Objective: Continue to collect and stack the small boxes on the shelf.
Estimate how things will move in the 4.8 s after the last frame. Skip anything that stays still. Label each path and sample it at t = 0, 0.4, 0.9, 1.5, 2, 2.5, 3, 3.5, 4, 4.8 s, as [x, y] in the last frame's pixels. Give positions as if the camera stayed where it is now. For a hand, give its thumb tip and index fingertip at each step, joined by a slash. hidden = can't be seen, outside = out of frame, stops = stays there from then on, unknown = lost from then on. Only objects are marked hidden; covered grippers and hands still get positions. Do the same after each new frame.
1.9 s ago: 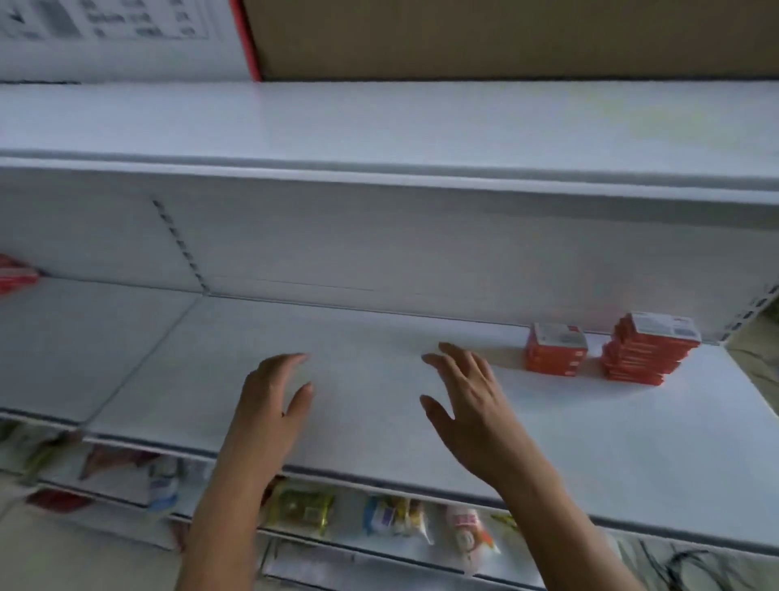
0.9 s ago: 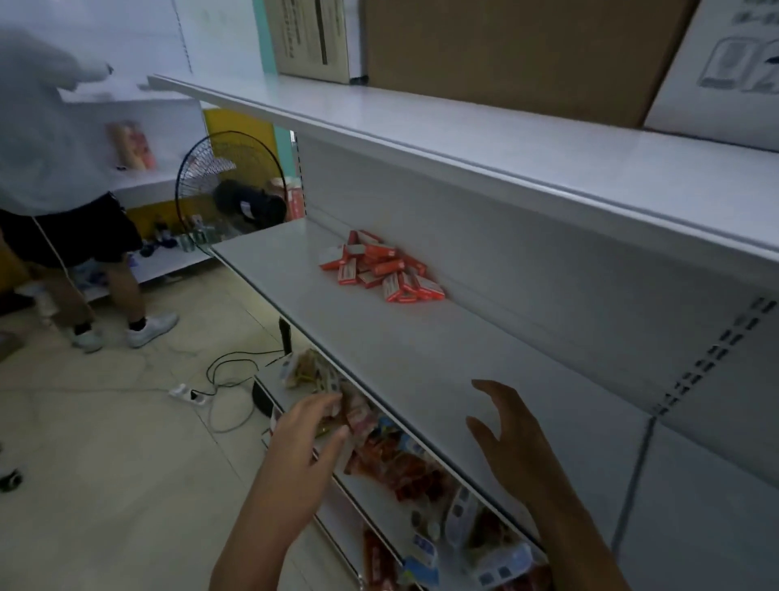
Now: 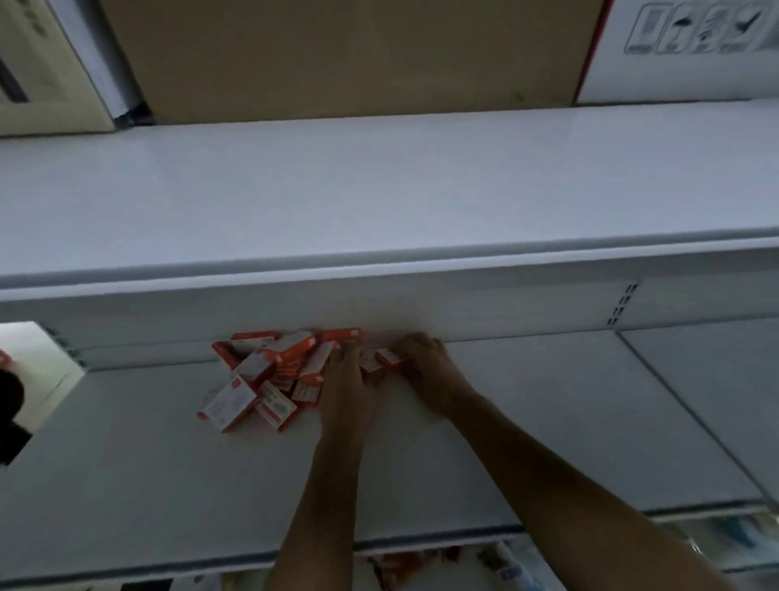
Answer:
small red and white box: [369, 362] [380, 433] [405, 445] [665, 462] outside outside outside outside outside outside
small red and white box: [389, 357] [446, 425] [491, 444] outside outside outside outside outside outside outside
left hand: [377, 370]/[358, 344] [370, 442]/[372, 404] [391, 459]/[394, 423] [658, 474]/[661, 440] outside outside outside outside outside outside
right hand: [400, 369]/[393, 351] [439, 444]/[450, 406] [489, 457]/[499, 425] outside outside outside outside outside outside outside

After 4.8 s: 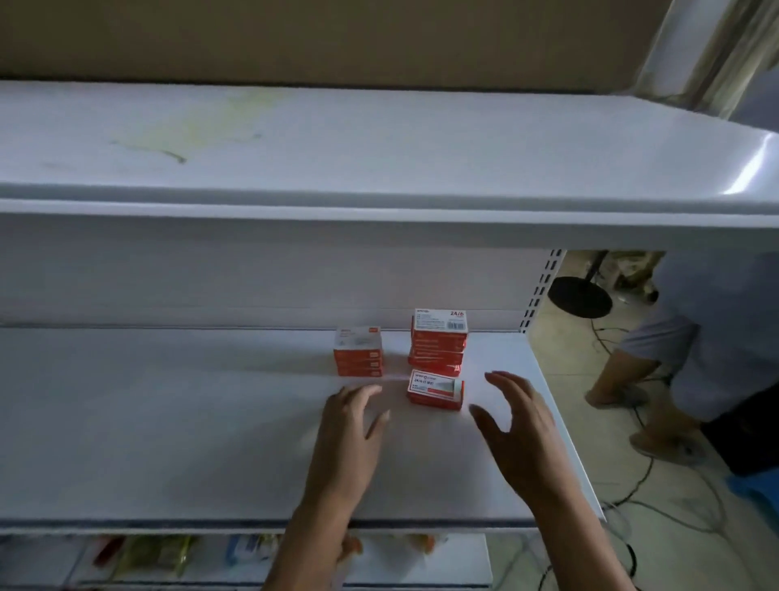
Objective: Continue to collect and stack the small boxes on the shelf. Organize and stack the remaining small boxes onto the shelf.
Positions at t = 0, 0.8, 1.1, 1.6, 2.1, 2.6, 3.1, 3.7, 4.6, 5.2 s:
small red and white box: outside outside outside outside outside outside outside outside outside [72, 398]
small red and white box: outside outside outside outside outside outside outside outside outside [119, 529]
left hand: [386, 410]/[378, 378] outside outside outside outside outside outside outside outside [52, 417]/[92, 369]
right hand: [471, 408]/[484, 375] outside outside outside outside outside outside outside outside [59, 529]/[102, 511]

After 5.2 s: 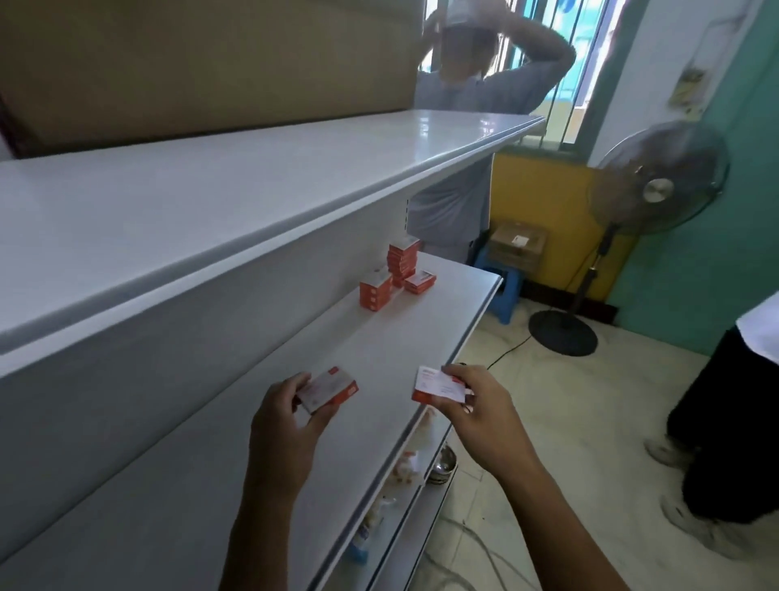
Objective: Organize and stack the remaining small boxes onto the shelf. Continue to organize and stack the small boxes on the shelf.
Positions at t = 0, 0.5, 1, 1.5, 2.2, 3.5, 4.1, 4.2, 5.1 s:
small red and white box: [326, 391] [351, 320] [375, 270] [375, 273] stops
small red and white box: [439, 386] [434, 326] [420, 304] [400, 256] [374, 265] hidden hidden hidden hidden
left hand: [336, 404]/[309, 374] [362, 326]/[341, 310] [383, 274]/[365, 259] [393, 276]/[364, 266] [386, 329]/[347, 331] unknown
right hand: [434, 394]/[442, 365] [432, 328]/[434, 306] [420, 306]/[416, 288] [405, 262]/[397, 241] [389, 267]/[371, 252] unknown

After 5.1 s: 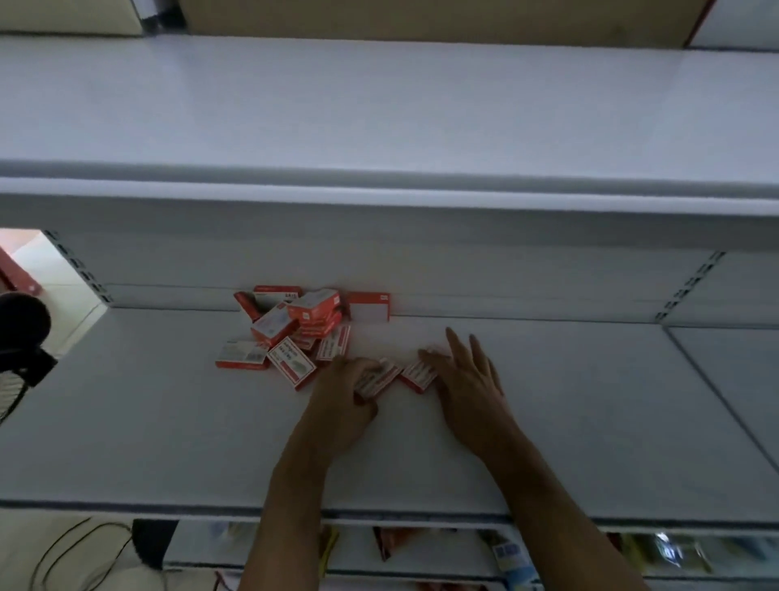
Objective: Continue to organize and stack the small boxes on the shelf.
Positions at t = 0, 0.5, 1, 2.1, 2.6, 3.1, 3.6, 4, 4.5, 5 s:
small red and white box: [379, 379] [406, 401] [414, 403] outside outside outside outside outside outside outside
small red and white box: [421, 372] [447, 382] [493, 394] outside outside outside outside outside outside outside
left hand: [370, 401]/[380, 363] [438, 416]/[389, 367] [421, 419]/[411, 367] outside outside outside outside outside outside outside
right hand: [439, 375]/[423, 344] [441, 391]/[451, 362] [497, 411]/[504, 377] outside outside outside outside outside outside outside

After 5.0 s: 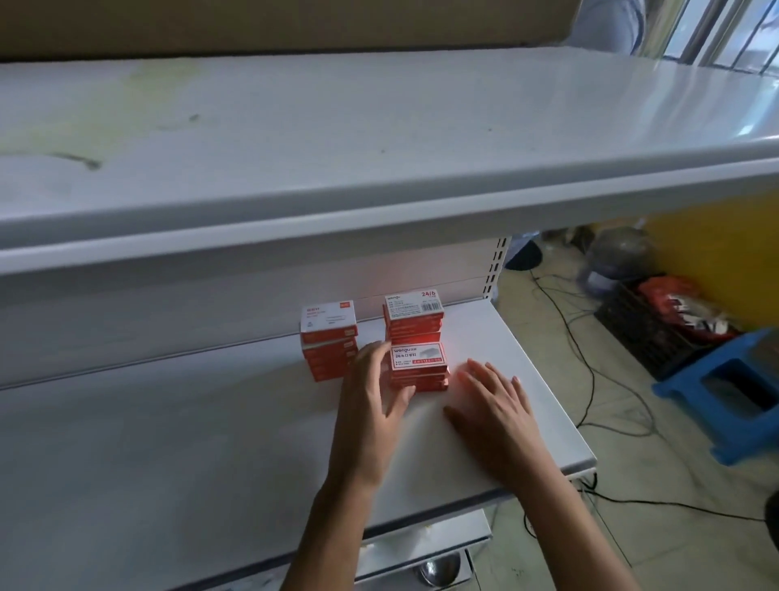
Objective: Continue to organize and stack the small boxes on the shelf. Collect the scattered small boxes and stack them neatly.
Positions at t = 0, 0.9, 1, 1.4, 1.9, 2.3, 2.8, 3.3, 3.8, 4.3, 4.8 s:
left hand: [412, 386]/[393, 341] outside outside unknown
right hand: [453, 407]/[456, 367] outside outside outside outside outside outside outside outside outside outside

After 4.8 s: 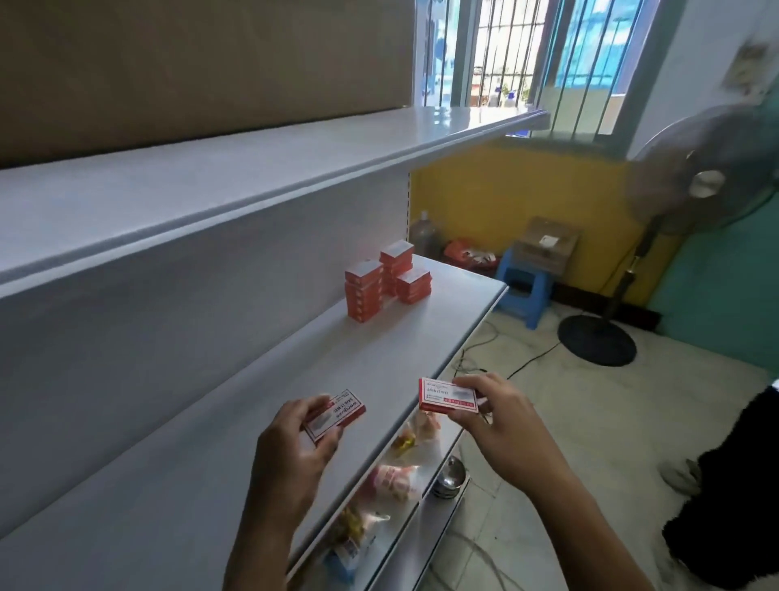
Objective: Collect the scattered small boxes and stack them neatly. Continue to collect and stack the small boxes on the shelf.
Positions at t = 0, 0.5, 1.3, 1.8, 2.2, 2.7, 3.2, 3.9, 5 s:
small red and white box: [333, 416] [387, 313] [423, 256] [423, 255] [430, 247] [426, 253] hidden hidden hidden
small red and white box: [448, 396] [448, 279] [417, 268] [418, 274] [418, 274] [418, 274] hidden hidden hidden
left hand: [338, 432]/[329, 399] [390, 329]/[383, 308] [422, 271]/[409, 257] [415, 275]/[409, 258] [419, 273]/[413, 259] [346, 393]/[313, 379] outside unknown
right hand: [451, 409]/[449, 379] [451, 286]/[451, 266] [424, 274]/[417, 252] [450, 294]/[440, 284] [450, 292]/[437, 286] [398, 342]/[382, 333] outside unknown

